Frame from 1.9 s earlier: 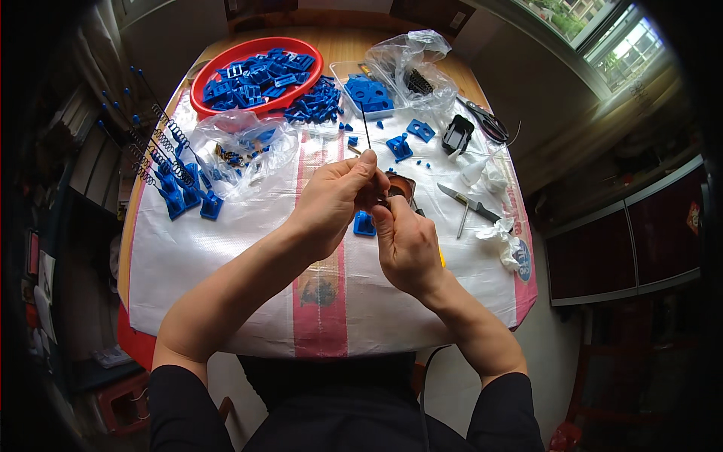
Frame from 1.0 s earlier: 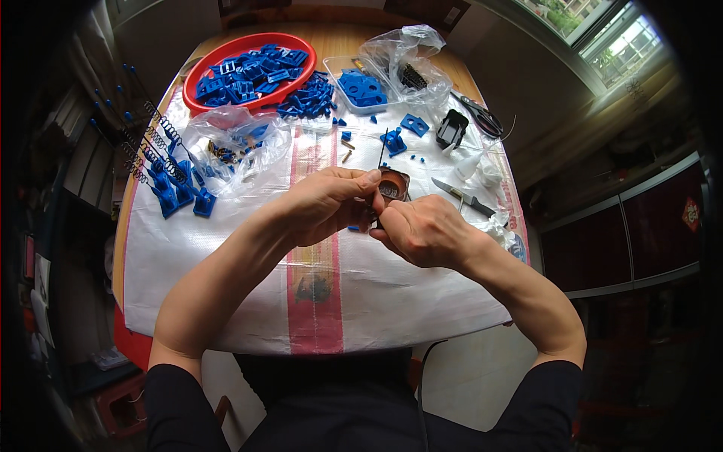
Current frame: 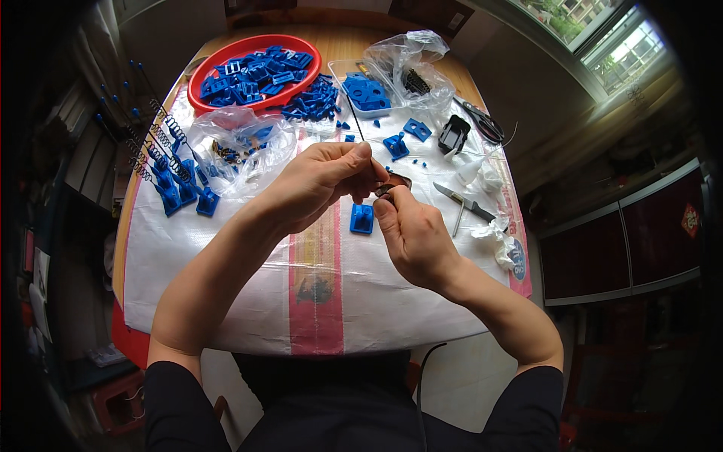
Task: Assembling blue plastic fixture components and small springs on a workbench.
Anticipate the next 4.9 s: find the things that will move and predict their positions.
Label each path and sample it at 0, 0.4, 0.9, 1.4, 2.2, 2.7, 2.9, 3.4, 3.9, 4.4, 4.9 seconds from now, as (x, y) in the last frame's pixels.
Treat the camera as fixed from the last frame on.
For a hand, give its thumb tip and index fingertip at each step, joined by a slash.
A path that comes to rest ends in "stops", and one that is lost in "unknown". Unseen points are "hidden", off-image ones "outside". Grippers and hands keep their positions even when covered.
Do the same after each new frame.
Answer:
black coiled spring antenna wire: (371, 167) (348, 161) (332, 143) (324, 140) (325, 148) (339, 167) (338, 167) (331, 169) (323, 183) (314, 199) (312, 203)
left hand: (368, 144)/(380, 177) (328, 106)/(344, 120) (307, 94)/(343, 105) (309, 95)/(334, 99) (307, 94)/(335, 100) (329, 113)/(342, 126) (330, 109)/(342, 132) (333, 110)/(342, 139) (340, 139)/(331, 169) (342, 159)/(323, 186) (337, 158)/(322, 185)
right hand: (373, 210)/(387, 210) (367, 185)/(335, 197) (349, 167)/(312, 177) (334, 166)/(308, 176) (338, 157)/(314, 168) (354, 141)/(324, 157) (350, 147)/(326, 164) (345, 151)/(303, 171) (331, 176)/(309, 207) (319, 190)/(303, 220) (316, 191)/(300, 221)

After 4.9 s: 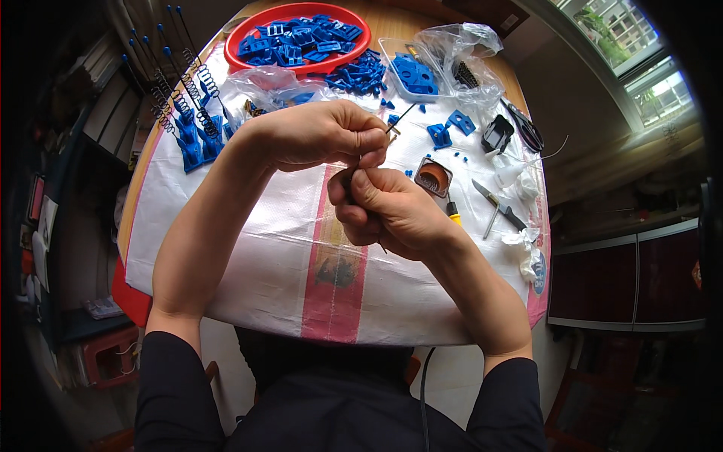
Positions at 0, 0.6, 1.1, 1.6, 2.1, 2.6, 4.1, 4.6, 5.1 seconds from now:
black coiled spring antenna wire: (352, 179) (375, 157) (380, 141) (379, 150) (381, 148) (358, 163) (375, 132) (370, 128) (366, 129)
left hand: (389, 135)/(365, 162) (378, 71)/(387, 101) (371, 72)/(390, 89) (379, 83)/(391, 95) (382, 77)/(393, 93) (387, 115)/(389, 135) (357, 73)/(380, 82) (364, 78)/(382, 87) (360, 75)/(371, 88)
right hand: (359, 167)/(336, 196) (394, 133)/(336, 144) (397, 130)/(354, 135) (405, 124)/(361, 134) (399, 130)/(366, 151) (367, 158)/(352, 185) (390, 135)/(350, 146) (385, 137)/(355, 155) (375, 148)/(350, 154)

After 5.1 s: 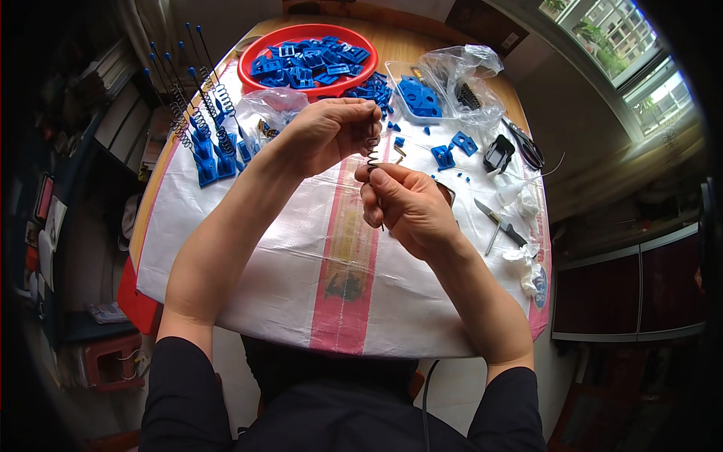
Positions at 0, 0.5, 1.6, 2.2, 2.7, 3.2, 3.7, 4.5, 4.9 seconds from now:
black coiled spring antenna wire: (373, 153) (366, 139) (381, 128) (383, 146) (376, 162) (373, 166) (379, 151) (391, 132) (393, 126)
left hand: (367, 100)/(378, 113) (349, 92)/(365, 98) (372, 96)/(397, 108) (387, 100)/(406, 126) (395, 122)/(405, 157) (394, 132)/(401, 166) (382, 114)/(400, 144) (376, 92)/(413, 118) (368, 83)/(408, 111)
right hand: (382, 170)/(358, 176) (389, 162)/(355, 173) (394, 156)/(367, 170) (390, 172)/(379, 199) (378, 186)/(373, 217) (372, 192)/(371, 219) (382, 178)/(371, 204) (398, 161)/(373, 169) (401, 159)/(377, 167)

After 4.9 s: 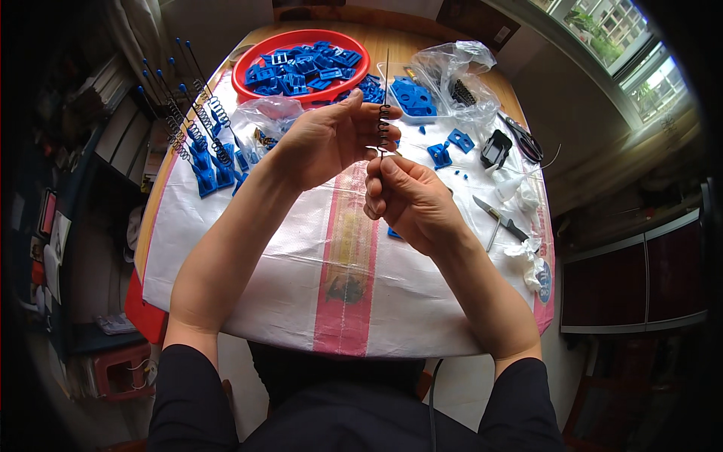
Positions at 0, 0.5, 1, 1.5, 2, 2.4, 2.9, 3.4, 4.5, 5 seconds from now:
black coiled spring antenna wire: (384, 128) (365, 130) (382, 137) (379, 149) (370, 170) (382, 143) (374, 131) (380, 144) (377, 144) (372, 130)
left hand: (357, 86)/(398, 112) (355, 93)/(393, 117) (376, 113)/(398, 123) (383, 128)/(392, 145) (385, 152)/(386, 169) (381, 116)/(395, 130) (371, 107)/(388, 118) (383, 126)/(393, 143) (378, 127)/(388, 144) (367, 98)/(386, 124)
right hand: (393, 160)/(370, 169) (399, 148)/(358, 171) (389, 160)/(366, 165) (381, 172)/(366, 186) (369, 187)/(359, 198) (387, 163)/(360, 176) (387, 161)/(358, 171) (384, 170)/(366, 189) (381, 172)/(360, 193) (388, 166)/(359, 173)

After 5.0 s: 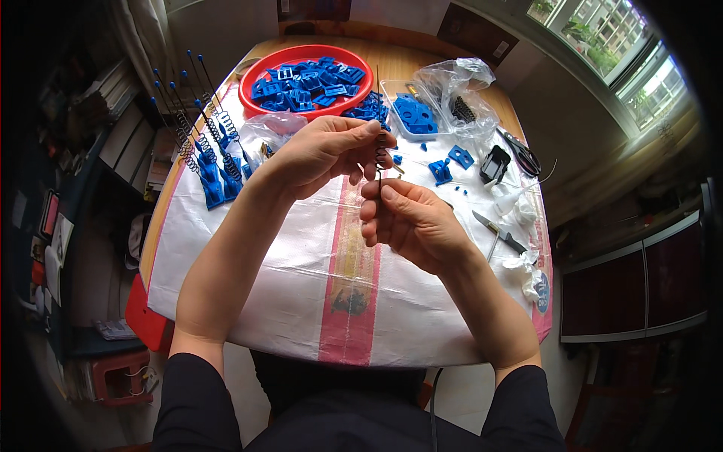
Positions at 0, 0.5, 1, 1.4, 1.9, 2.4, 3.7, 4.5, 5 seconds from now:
black coiled spring antenna wire: (378, 149) (369, 149) (366, 149) (371, 153) (377, 160) (376, 155) (379, 159) (374, 157) (336, 117)
left hand: (373, 118)/(391, 143) (343, 86)/(398, 144) (333, 87)/(395, 143) (330, 84)/(396, 142) (372, 126)/(391, 126) (379, 139)/(382, 133) (384, 144)/(393, 138) (347, 98)/(389, 121) (325, 94)/(343, 86)
right hand: (393, 184)/(365, 190) (387, 191)/(366, 196) (411, 164)/(354, 193) (388, 185)/(362, 190) (385, 190)/(370, 192) (390, 180)/(367, 191) (387, 183)/(369, 198) (400, 171)/(362, 189) (457, 145)/(376, 170)

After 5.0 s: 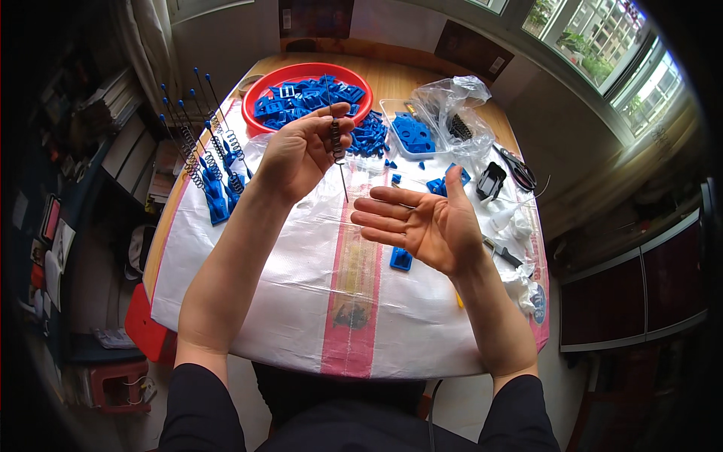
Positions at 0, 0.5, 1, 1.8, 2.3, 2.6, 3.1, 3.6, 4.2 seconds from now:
black coiled spring antenna wire: (337, 139) (356, 194) (363, 146) (332, 167) (331, 182) (323, 189) (321, 178) stops
small white glue bottle with thin nozzle: (503, 218) (503, 218) (503, 218) (510, 221) (509, 216) (511, 212) (494, 214) (495, 233) (490, 240)
left hand: (326, 117)/(343, 108) (375, 163)/(387, 159) (378, 153)/(394, 157) (353, 181)/(366, 185) (369, 209)/(378, 206) (366, 203)/(378, 201) (360, 187)/(371, 185) (364, 196)/(373, 195) (360, 195)/(369, 196)
right hand: (452, 166)/(375, 191) (520, 144)/(503, 151) (571, 203)/(567, 196) (492, 221)/(513, 210) (498, 217)/(508, 217) (502, 213)/(513, 204) (488, 223)/(497, 211) (493, 242)/(501, 228) (495, 252)/(500, 237)

